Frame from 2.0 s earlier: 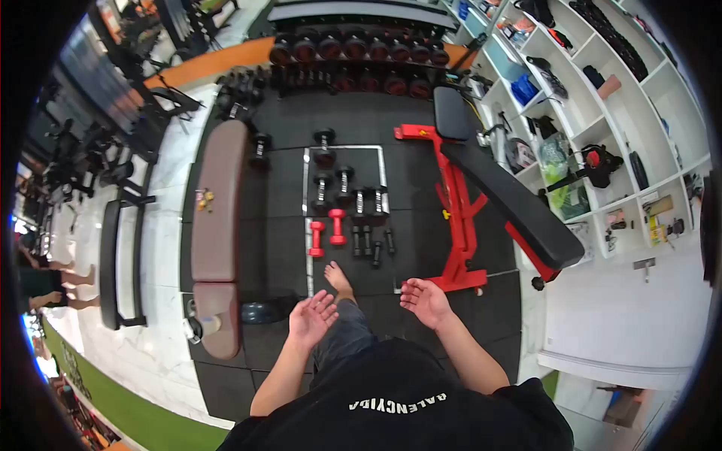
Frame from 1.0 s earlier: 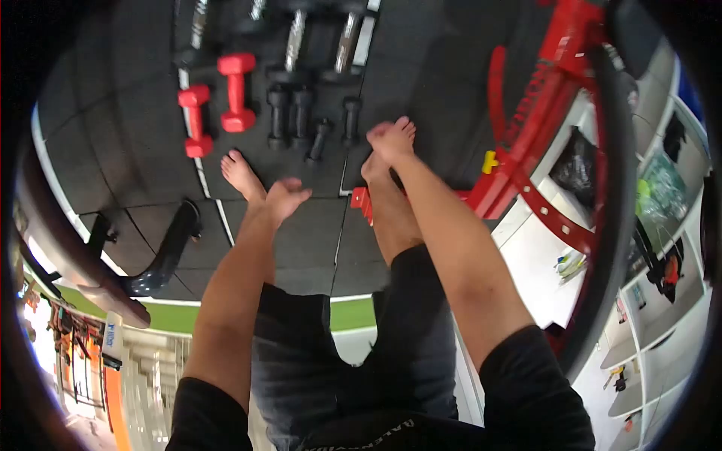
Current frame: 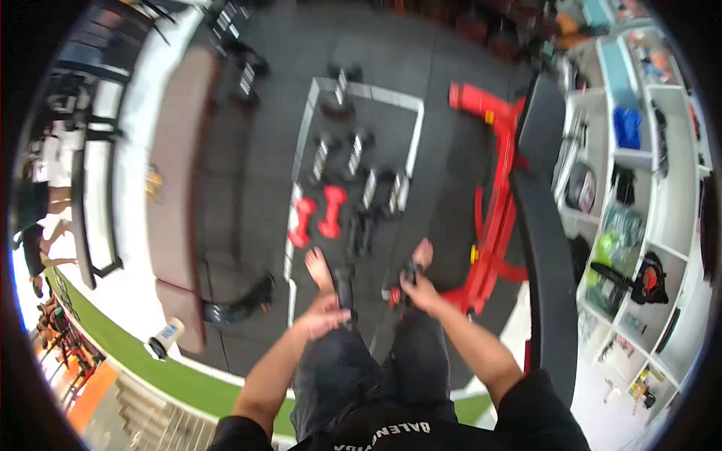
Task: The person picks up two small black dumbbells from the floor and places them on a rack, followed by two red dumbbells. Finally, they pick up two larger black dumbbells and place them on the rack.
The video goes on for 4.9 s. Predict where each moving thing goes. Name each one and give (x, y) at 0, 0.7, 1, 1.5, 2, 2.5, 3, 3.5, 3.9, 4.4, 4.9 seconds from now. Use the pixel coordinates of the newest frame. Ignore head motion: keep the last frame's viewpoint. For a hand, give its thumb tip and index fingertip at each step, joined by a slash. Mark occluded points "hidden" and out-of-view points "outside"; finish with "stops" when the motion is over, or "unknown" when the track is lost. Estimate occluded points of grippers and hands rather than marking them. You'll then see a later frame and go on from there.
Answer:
small black dumbbell: (345, 295) (310, 348) (524, 282) (621, 128) hidden hidden hidden outside outside outside outside
small black dumbbell: (407, 286) (411, 391) (582, 356) (653, 226) (633, 117) (626, 50) (614, 31) (619, 33) (625, 36) (606, 11) outside
left hand: (349, 314)/(351, 306) (333, 371)/(321, 353) (526, 297)/(541, 279) (624, 141)/(629, 125) unknown
right hand: (403, 279)/(406, 278) (393, 409)/(394, 400) (568, 366)/(579, 367) (650, 221)/(655, 230) (624, 100)/(627, 106) (617, 34)/(619, 40) (618, 28)/(612, 27) (625, 31)/(618, 29) (630, 34)/(623, 31) (608, 7)/(605, 9) outside

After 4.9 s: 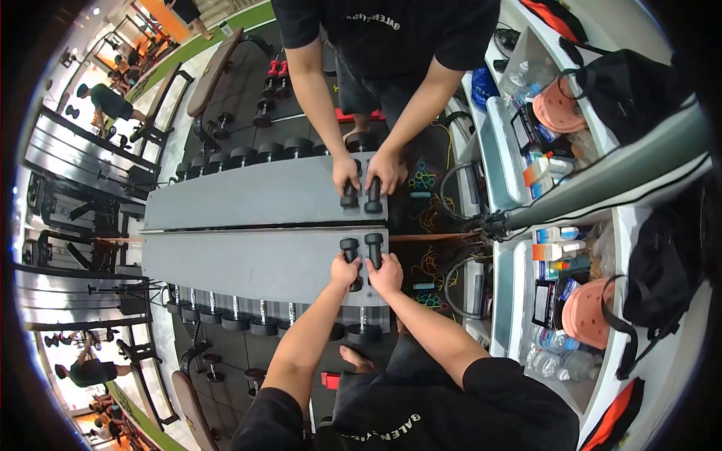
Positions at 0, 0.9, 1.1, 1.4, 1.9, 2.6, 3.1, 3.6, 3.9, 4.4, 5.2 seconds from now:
left hand: (359, 260)/(346, 252) (342, 266)/(333, 254) (325, 327)/(319, 319) (301, 392)/(302, 387) (267, 442)/(268, 434) (237, 450)/(236, 442) outside outside outside outside outside
right hand: (367, 262)/(381, 259) (375, 263)/(381, 250) (379, 291)/(380, 277) (365, 334)/(364, 332) (251, 418)/(251, 416) (224, 416)/(226, 415) (197, 421)/(199, 421) outside outside outside outside/(280, 449)

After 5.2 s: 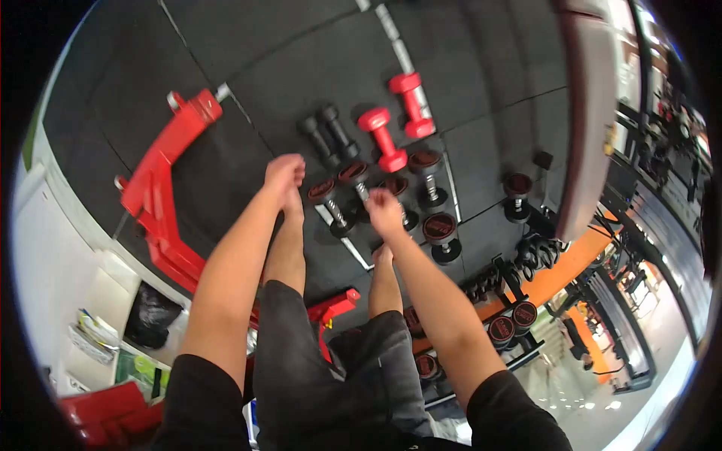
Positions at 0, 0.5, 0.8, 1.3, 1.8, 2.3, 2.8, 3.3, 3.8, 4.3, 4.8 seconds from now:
larger black dumbbell: (340, 132) (342, 134) (347, 162) (511, 450) (524, 385) outside outside (454, 440) (431, 447) outside outside
larger black dumbbell: (320, 142) (319, 143) (291, 186) outside outside outside outside (483, 450) (470, 439) (450, 432) (424, 437)
left hand: (299, 157)/(302, 159) (326, 143)/(318, 150) (300, 192)/(298, 191) outside outside outside outside (484, 449)/(485, 449) (467, 439)/(469, 438) (445, 435)/(446, 433) (419, 439)/(421, 437)
right hand: (367, 199)/(373, 194) (334, 142)/(348, 132) (338, 171)/(344, 173) outside (526, 391)/(529, 379) outside outside (464, 438)/(459, 440) (435, 445)/(432, 446) outside outside

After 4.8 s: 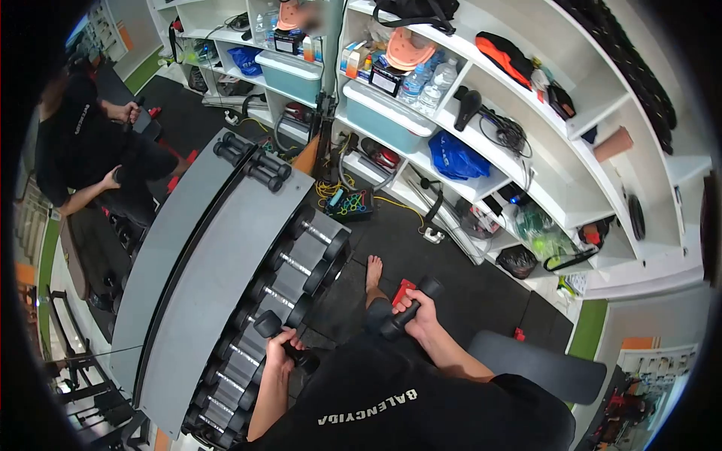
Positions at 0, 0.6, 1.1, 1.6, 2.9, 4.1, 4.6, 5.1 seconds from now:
larger black dumbbell: (411, 309) (384, 206) (331, 216) (256, 204) (251, 194) stops
larger black dumbbell: (287, 343) (319, 298) (301, 285) (258, 237) (241, 208) stops
left hand: (292, 331)/(288, 332) (318, 278)/(316, 283) (291, 268)/(294, 272) (255, 223)/(256, 227) (240, 198)/(236, 209) (243, 198)/(235, 205) (274, 239)/(275, 237) (341, 372)/(335, 369)
right hand: (410, 288)/(412, 296) (367, 190)/(373, 192) (309, 211)/(314, 212) (244, 196)/(254, 188) (256, 187)/(250, 178) (271, 193)/(266, 192) (318, 199)/(308, 197) (296, 345)/(287, 350)

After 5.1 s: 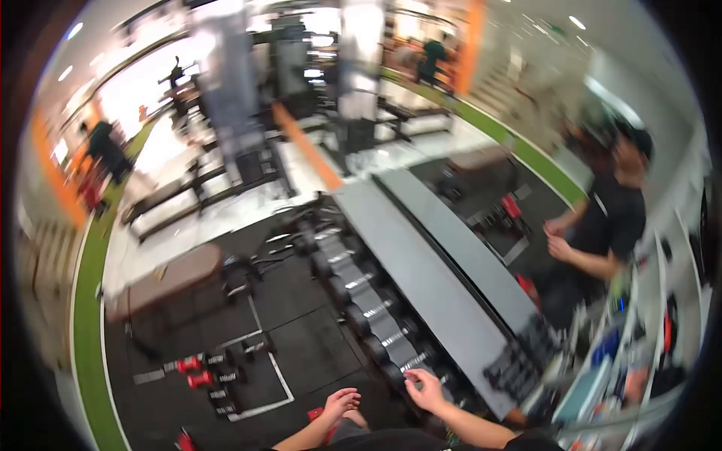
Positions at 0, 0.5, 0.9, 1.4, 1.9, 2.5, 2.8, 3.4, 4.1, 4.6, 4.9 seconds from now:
left hand: (352, 394)/(355, 390) (262, 393)/(268, 388) (237, 353)/(245, 349) (198, 329)/(203, 323) (162, 350)/(165, 340) (140, 358)/(141, 349) (138, 346)/(140, 338) (155, 355)/(156, 349) (159, 410)/(157, 403) (155, 392)/(153, 387) (150, 363)/(148, 358)
right hand: (409, 382)/(408, 373) (279, 362)/(272, 355) (267, 318)/(262, 313) (213, 280)/(209, 277) (178, 308)/(177, 311) (151, 308)/(153, 312) (149, 290)/(151, 296) (142, 287)/(146, 293) (147, 333)/(152, 338) (146, 326)/(151, 331) (144, 314)/(148, 319)

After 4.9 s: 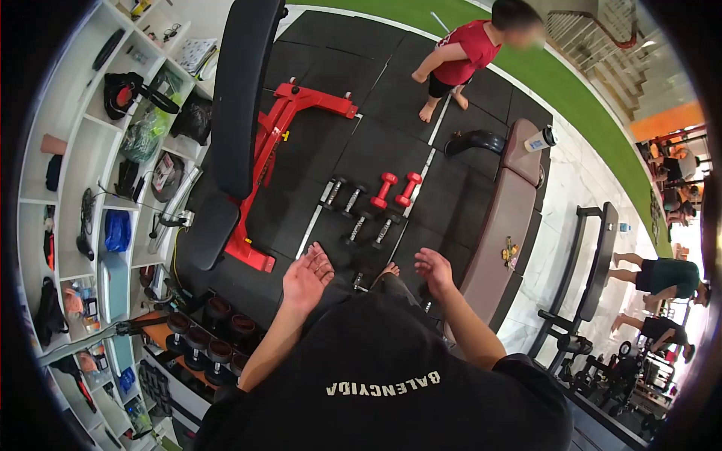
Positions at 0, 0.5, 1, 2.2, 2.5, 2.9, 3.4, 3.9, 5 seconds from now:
red dumbbell: (384, 191) (384, 191) (384, 191) (383, 194) (382, 189) (358, 191) (298, 250) (224, 332) (205, 376)
red dumbbell: (408, 189) (408, 189) (408, 189) (406, 194) (413, 193) (432, 193) (400, 197) (252, 264) (174, 336)
left hand: (301, 255)/(317, 250) (311, 248)/(329, 240) (324, 174)/(337, 176) (391, 190)/(389, 191) (388, 187)/(387, 188) (371, 183)/(367, 181) (299, 238)/(295, 240) (220, 326)/(221, 326) (197, 375)/(197, 376)
right hand: (429, 252)/(422, 250) (447, 238)/(438, 235) (436, 222)/(431, 223) (400, 197)/(400, 198) (408, 187)/(409, 187) (426, 184)/(428, 182) (386, 193)/(389, 190) (235, 274)/(236, 270) (169, 349)/(169, 347)

